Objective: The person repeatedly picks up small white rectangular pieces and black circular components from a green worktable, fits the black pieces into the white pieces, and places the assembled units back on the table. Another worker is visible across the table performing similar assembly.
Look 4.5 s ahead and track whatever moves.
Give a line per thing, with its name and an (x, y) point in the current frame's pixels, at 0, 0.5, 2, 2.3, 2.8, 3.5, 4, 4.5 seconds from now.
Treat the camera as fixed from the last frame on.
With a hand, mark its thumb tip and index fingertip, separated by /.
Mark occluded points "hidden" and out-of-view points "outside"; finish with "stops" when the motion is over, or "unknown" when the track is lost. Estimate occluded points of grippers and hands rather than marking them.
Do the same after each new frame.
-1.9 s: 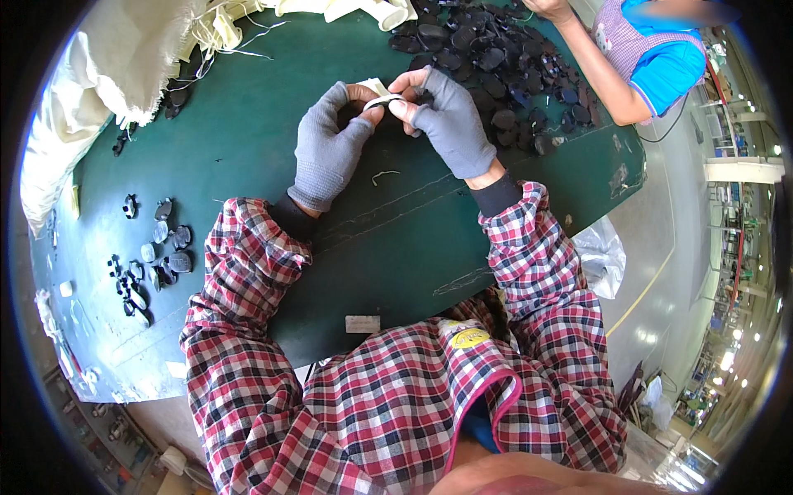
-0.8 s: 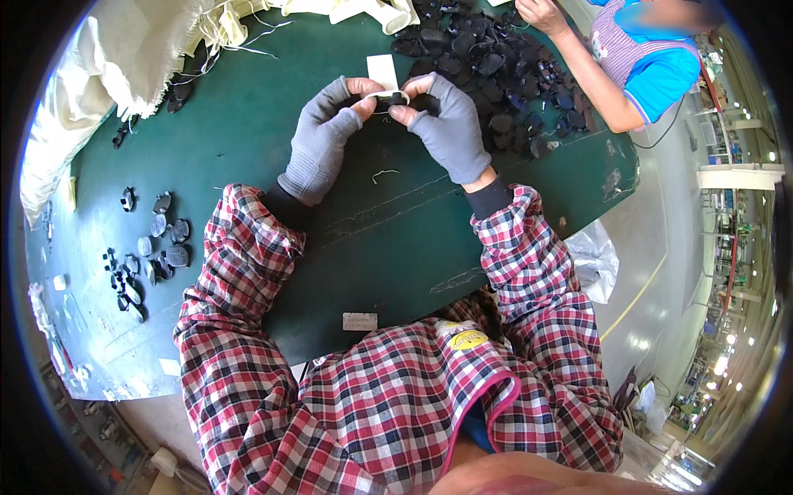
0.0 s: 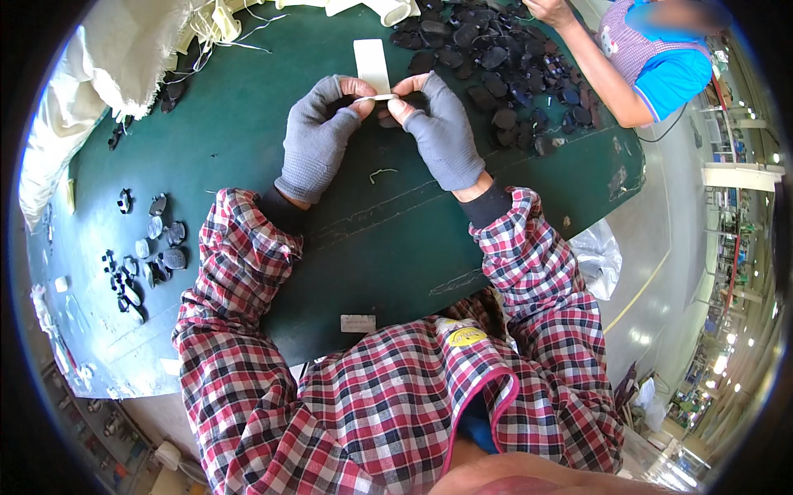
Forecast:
white plastic piece: (372, 69) (370, 87) (365, 87) (461, 166) hidden hidden hidden hidden
white plastic piece: hidden hidden hidden hidden hidden (382, 9) (349, 49) (349, 89)
black oval insert: hidden hidden hidden hidden hidden hidden (392, 80) (366, 103)
left hand: (366, 105)/(368, 98) (362, 100)/(362, 93) (364, 104)/(363, 100) (280, 67)/(273, 60) (280, 80)/(255, 60) (382, 17)/outside (339, 55)/(336, 42) (349, 110)/(348, 94)
right hand: (392, 101)/(394, 93) (383, 102)/(386, 94) (380, 98)/(383, 89) (485, 178)/(488, 174) (559, 190)/(561, 191) (419, 73)/(421, 57) (409, 68)/(394, 62) (379, 98)/(377, 87)

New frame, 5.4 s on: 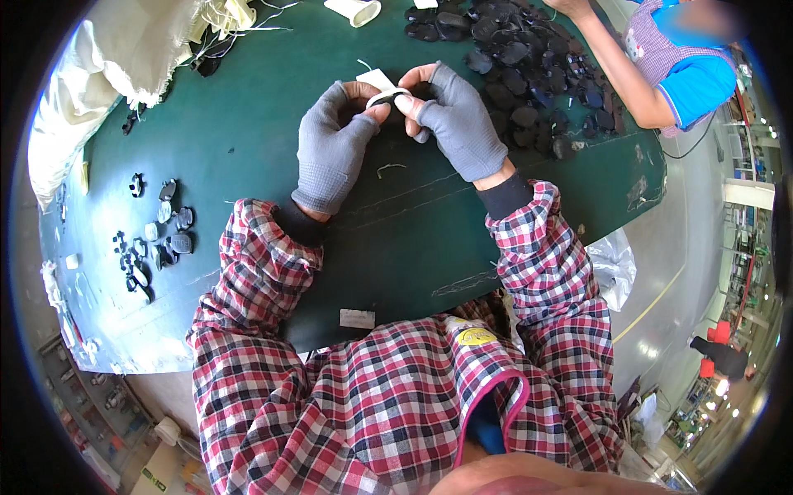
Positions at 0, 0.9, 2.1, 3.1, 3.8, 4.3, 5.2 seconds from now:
white plastic piece: (379, 84) (400, 68) (386, 77) hidden hidden hidden hidden
black oval insert: (388, 99) (399, 85) hidden hidden hidden hidden hidden
white plastic piece: (353, 10) (353, 10) (353, 10) (353, 10) (353, 10) (374, 27) (422, 127)
black oval insert: hidden hidden hidden hidden hidden (422, 21) (311, 83)
left hand: (382, 106)/(377, 100) (374, 98)/(379, 80) (378, 89)/(377, 85) (328, 100)/(325, 89) (361, 59)/(353, 19) (363, 34)/(365, 13) (409, 153)/(416, 139)
right hand: (403, 98)/(402, 88) (409, 87)/(414, 73) (398, 84)/(401, 82) (602, 239)/(604, 239) (431, 49)/(434, 25) (429, 52)/(424, 38) (462, 26)/(455, 10)

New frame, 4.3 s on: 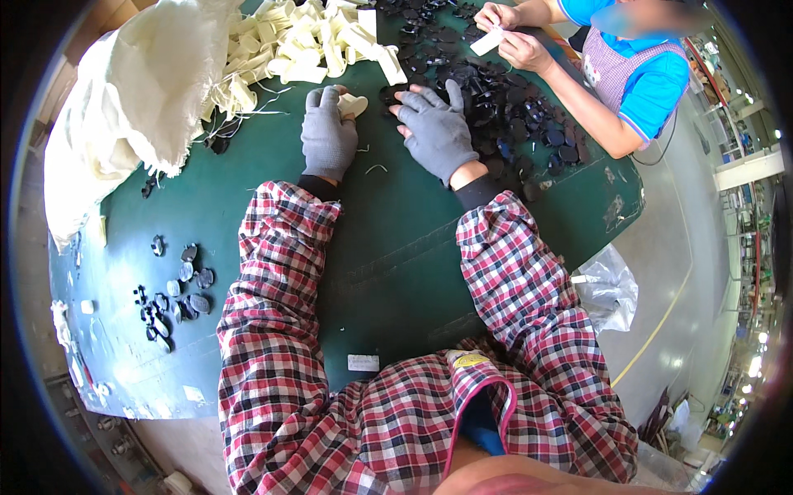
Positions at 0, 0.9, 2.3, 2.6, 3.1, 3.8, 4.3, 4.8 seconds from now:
white plastic piece: (352, 105) (398, 195) (362, 163) (364, 163) (362, 166) stops
black oval insert: (392, 95) (302, 163) stops
left hand: (344, 113)/(343, 93) (392, 218)/(395, 205) (359, 182)/(358, 170) (360, 185)/(362, 168) (356, 185)/(357, 175) (364, 186)/(359, 177) (368, 191)/(369, 171) (364, 190)/(364, 176)
right hand: (402, 122)/(397, 110) (426, 94)/(418, 81) (385, 168)/(384, 162) (379, 172)/(384, 165) (371, 175)/(380, 167) (377, 173)/(387, 163) (381, 184)/(385, 179) (380, 181)/(387, 177)

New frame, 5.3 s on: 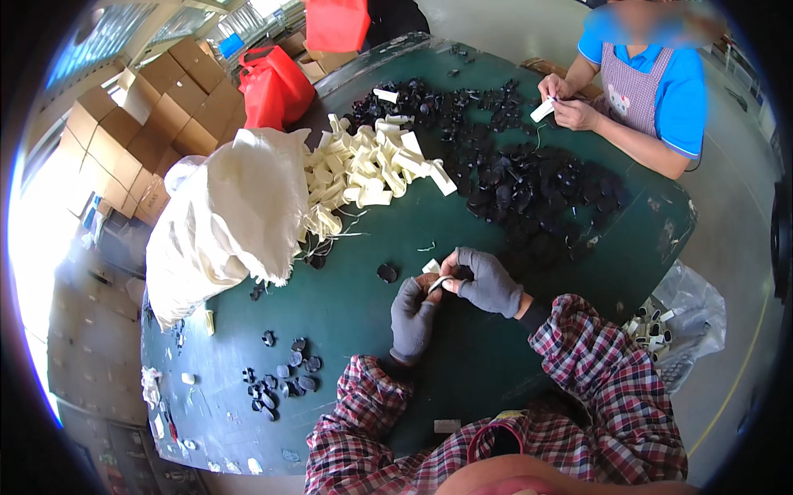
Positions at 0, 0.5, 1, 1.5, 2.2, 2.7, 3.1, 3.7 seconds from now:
left hand: (439, 291)/(435, 272) (438, 292)/(435, 285) (433, 290)/(432, 284) (419, 278)/(423, 263) (424, 283)/(422, 274) (422, 289)/(422, 282) (426, 281)/(428, 279) (430, 274)/(432, 271)
right hand: (447, 283)/(445, 273) (448, 285)/(447, 277) (446, 278)/(448, 276) (445, 276)/(438, 258) (443, 281)/(446, 269) (441, 283)/(445, 275) (442, 274)/(442, 273) (442, 263)/(445, 262)

